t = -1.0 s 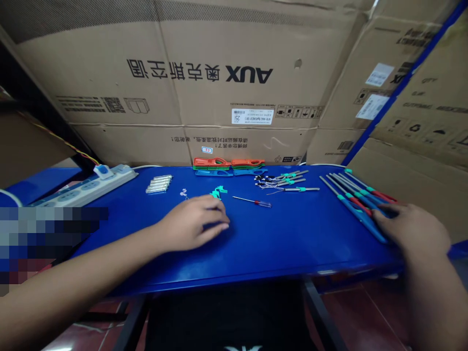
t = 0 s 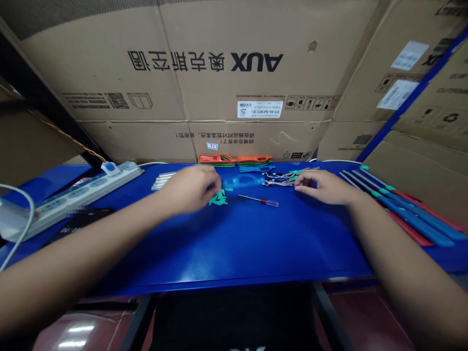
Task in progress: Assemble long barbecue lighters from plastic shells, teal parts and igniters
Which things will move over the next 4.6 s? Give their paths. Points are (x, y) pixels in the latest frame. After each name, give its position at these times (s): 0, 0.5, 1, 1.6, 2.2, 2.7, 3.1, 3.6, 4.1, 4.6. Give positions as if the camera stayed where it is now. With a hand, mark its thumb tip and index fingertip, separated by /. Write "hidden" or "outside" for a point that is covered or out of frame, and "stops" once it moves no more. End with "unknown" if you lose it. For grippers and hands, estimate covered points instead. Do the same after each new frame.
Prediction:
blue plastic lighter shell: (240, 181) (247, 231) (248, 231) (234, 218) (232, 220) (228, 221) (225, 222) (227, 224) (231, 223) (240, 220)
wired igniter with metal tube: hidden hidden (294, 185) (265, 219) (244, 255) (238, 249) (241, 219) (242, 220) (244, 220) (249, 223)
left hand: (214, 180)/(214, 182) (231, 240)/(228, 235) (229, 231)/(229, 229) (223, 228)/(231, 214) (225, 252)/(228, 246) (224, 217)/(229, 214) (228, 233)/(234, 218) (227, 230)/(237, 221) (227, 231)/(236, 221) (235, 231)/(235, 221)
right hand: (296, 187)/(297, 188) (295, 192)/(295, 194) (293, 183)/(292, 183) (283, 219)/(274, 216) (249, 247)/(241, 249) (242, 245)/(231, 247) (245, 217)/(235, 218) (246, 217)/(239, 220) (252, 224)/(250, 225) (262, 220)/(276, 223)

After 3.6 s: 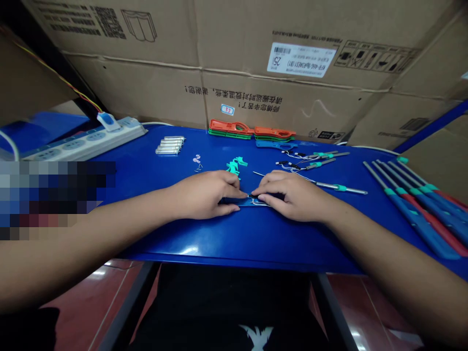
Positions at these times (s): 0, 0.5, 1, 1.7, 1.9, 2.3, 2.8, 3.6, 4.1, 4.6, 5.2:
blue plastic lighter shell: (241, 202) (246, 201) (257, 200) (261, 200) stops
wired igniter with metal tube: (257, 199) (258, 200) (264, 204) (270, 206) (273, 206) (270, 206) (265, 206) (267, 206) (276, 202) stops
left hand: (238, 208)/(250, 199) (238, 209)/(248, 199) (249, 210)/(248, 199) (249, 202)/(260, 200) (249, 202)/(262, 199) (250, 204)/(257, 207) (251, 203)/(258, 206) (249, 202)/(258, 208) (247, 200)/(258, 206) stops
right hand: (262, 197)/(253, 199) (268, 206)/(265, 206) (282, 203)/(296, 208) (284, 208)/(282, 213) (285, 216)/(278, 213) (278, 206)/(273, 206) (276, 206)/(270, 207) (278, 209)/(272, 209) (291, 200)/(282, 201) (289, 197)/(279, 200) (286, 200)/(278, 201)

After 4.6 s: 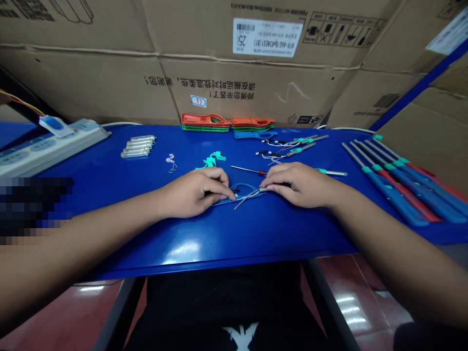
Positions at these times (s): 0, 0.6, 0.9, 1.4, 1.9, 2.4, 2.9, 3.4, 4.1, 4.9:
blue plastic lighter shell: (240, 193) (240, 194) (239, 192) (230, 195) (218, 194) (228, 195) (209, 200) stops
wired igniter with metal tube: (257, 192) (259, 194) (255, 193) (266, 194) (265, 194) (248, 196) (232, 202) stops
teal plastic trigger: hidden hidden hidden hidden hidden hidden (202, 168) (195, 165) (219, 182) (230, 182)
left hand: (227, 196)/(237, 201) (226, 195)/(238, 201) (223, 191)/(236, 199) (215, 195)/(233, 203) (204, 173)/(211, 173) (212, 195)/(230, 197) (198, 169)/(205, 167) (197, 172)/(199, 155) (225, 192)/(234, 164) (222, 186)/(224, 178)
right hand: (268, 188)/(259, 192) (267, 191)/(260, 193) (265, 191)/(258, 192) (259, 172)/(251, 162) (271, 166)/(268, 169) (259, 194)/(257, 198) (259, 182)/(255, 182) (257, 178)/(252, 177) (229, 185)/(222, 187) (238, 187)/(232, 183)

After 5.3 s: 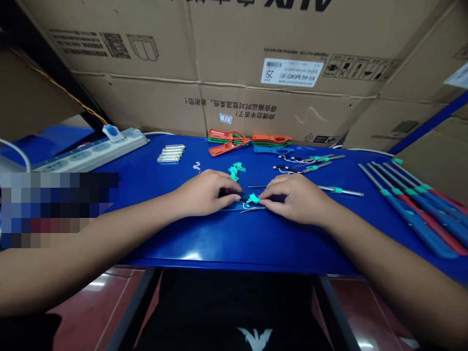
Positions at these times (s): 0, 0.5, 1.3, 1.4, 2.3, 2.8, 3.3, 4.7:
blue plastic lighter shell: (238, 206) (236, 206) (235, 206) (236, 206) (236, 205) (242, 205) (248, 204) (236, 206)
left hand: (240, 198)/(244, 195) (240, 199)/(240, 201) (238, 198)/(240, 201) (239, 198)/(239, 201) (239, 199)/(239, 201) (246, 215)/(252, 212) (245, 218)/(252, 218) (231, 217)/(242, 203)
right hand: (264, 201)/(259, 203) (263, 204)/(258, 209) (256, 203)/(256, 210) (256, 202)/(255, 209) (257, 204)/(259, 207) (260, 204)/(262, 208) (261, 206)/(264, 211) (257, 207)/(258, 212)

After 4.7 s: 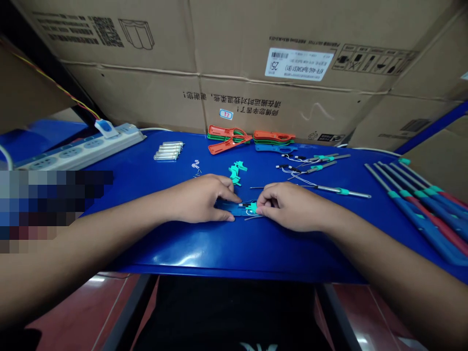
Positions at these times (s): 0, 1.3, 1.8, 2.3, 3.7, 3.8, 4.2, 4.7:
clear gas tank: hidden (164, 157) (165, 158) (171, 197) (171, 197) (178, 196) (204, 197) (243, 204)
left hand: (232, 220)/(244, 205) (167, 159)/(167, 155) (171, 167)/(168, 162) (189, 159)/(190, 160) (226, 192)/(221, 190) (197, 201)/(201, 186) (211, 203)/(214, 201) (241, 206)/(248, 202)
right hand: (259, 210)/(261, 215) (268, 191)/(270, 196) (268, 192)/(269, 196) (266, 197)/(267, 201) (251, 202)/(245, 201) (260, 193)/(254, 192) (265, 188)/(259, 191) (257, 202)/(251, 204)

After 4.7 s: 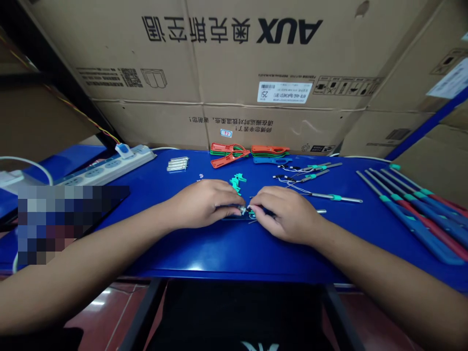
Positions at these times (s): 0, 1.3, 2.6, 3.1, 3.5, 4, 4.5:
clear gas tank: (240, 209) (243, 211) (232, 210) (232, 215) (235, 214) (232, 216) (233, 217)
left hand: (241, 213)/(247, 209) (241, 207)/(247, 209) (227, 179)/(224, 182) (238, 217)/(238, 211) (239, 224)/(239, 214) (236, 213)/(238, 218) (238, 214)/(238, 207)

